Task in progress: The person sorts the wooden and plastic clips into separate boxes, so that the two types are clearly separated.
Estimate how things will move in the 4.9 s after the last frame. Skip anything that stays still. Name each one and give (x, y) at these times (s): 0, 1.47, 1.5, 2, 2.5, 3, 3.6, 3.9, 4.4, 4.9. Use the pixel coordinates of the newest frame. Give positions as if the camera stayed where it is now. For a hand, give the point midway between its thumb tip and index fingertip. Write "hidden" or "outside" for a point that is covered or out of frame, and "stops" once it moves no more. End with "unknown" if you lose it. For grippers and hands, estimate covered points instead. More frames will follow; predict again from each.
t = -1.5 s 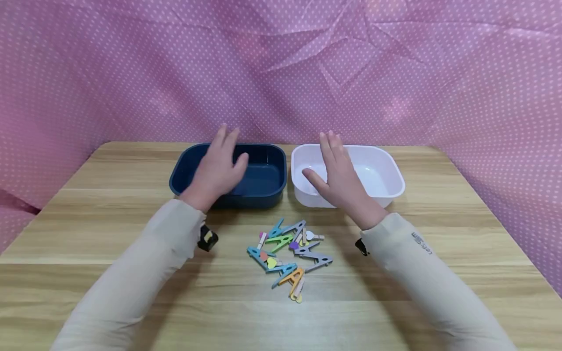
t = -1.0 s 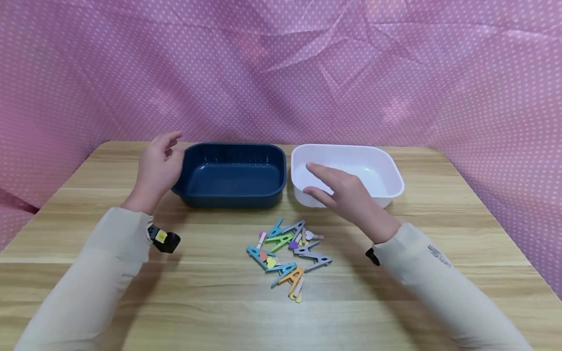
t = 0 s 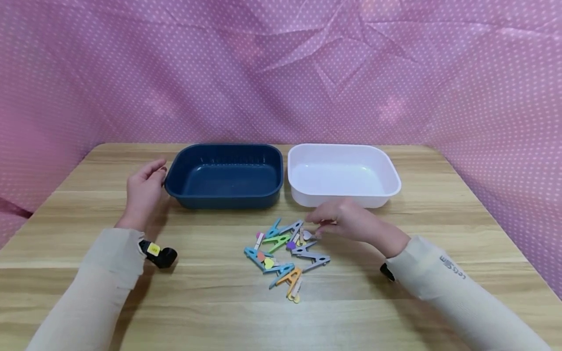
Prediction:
wooden clip with white heart: (309, 236) (310, 235) (309, 235) (308, 230) (303, 223) (297, 212) (281, 193) (271, 179) (255, 169) (247, 187)
right hand: (306, 229) (307, 236) (307, 236) (306, 231) (302, 225) (295, 215) (280, 196) (270, 182) (254, 170) (263, 163)

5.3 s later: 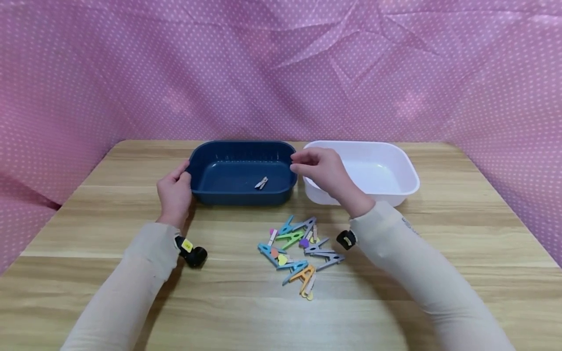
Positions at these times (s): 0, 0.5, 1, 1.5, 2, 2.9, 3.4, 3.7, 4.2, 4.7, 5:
right hand: (287, 163) (293, 183) (302, 205) (309, 219) (308, 230) (309, 235) (313, 230) (314, 230) (312, 227) (309, 226) (308, 223)

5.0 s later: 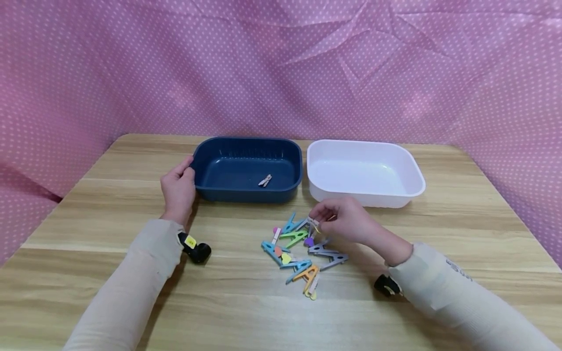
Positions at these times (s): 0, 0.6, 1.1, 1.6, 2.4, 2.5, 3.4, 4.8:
wooden clip with yellow heart: (314, 224) (311, 217) (308, 204) (298, 191) (290, 175) (289, 172) (268, 184) (268, 184)
right hand: (312, 222) (309, 214) (305, 203) (296, 191) (287, 174) (286, 171) (282, 162) (301, 172)

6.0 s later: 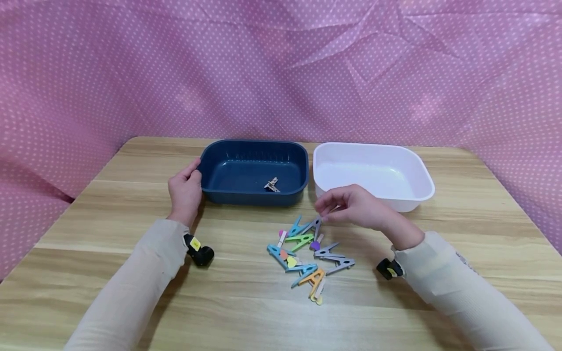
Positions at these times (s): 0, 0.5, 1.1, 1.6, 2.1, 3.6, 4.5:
wooden clip with purple heart: (318, 243) (318, 243) (318, 243) (317, 243) (316, 243) (313, 224) (320, 204)
right hand: (315, 213) (318, 227) (316, 235) (312, 239) (312, 241) (315, 222) (320, 204)

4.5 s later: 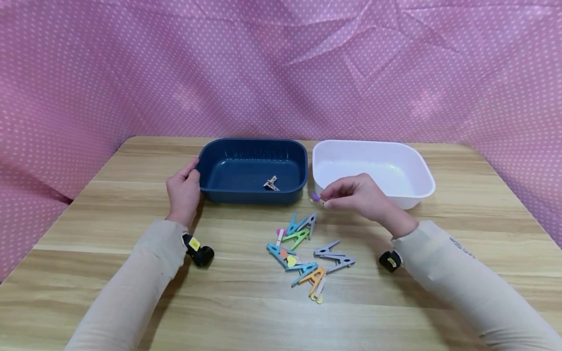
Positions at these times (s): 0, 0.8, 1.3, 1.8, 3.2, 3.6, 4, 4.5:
wooden clip with purple heart: (319, 200) (313, 178) (307, 161) (296, 155) (285, 179) stops
right hand: (319, 200) (315, 182) (307, 165) (297, 159) (291, 169) (281, 184) (270, 206) (267, 217)

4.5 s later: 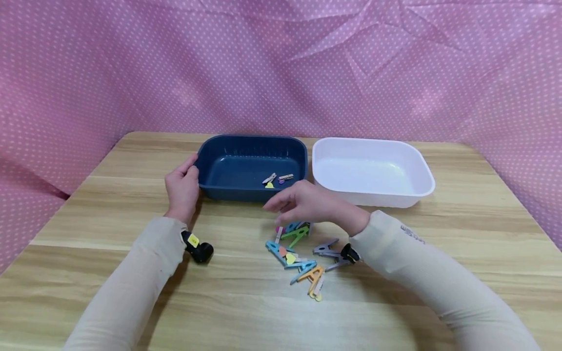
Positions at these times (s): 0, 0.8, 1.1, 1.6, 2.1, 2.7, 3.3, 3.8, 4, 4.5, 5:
wooden clip with pink heart: (278, 234) (278, 234) (278, 234) (279, 234) (275, 236) (270, 234) (269, 222) (269, 212) (270, 209) (276, 202) (281, 188)
right hand: (266, 216) (268, 229) (269, 233) (269, 236) (268, 236) (266, 234) (266, 223) (268, 215) (268, 212) (274, 204) (277, 188)

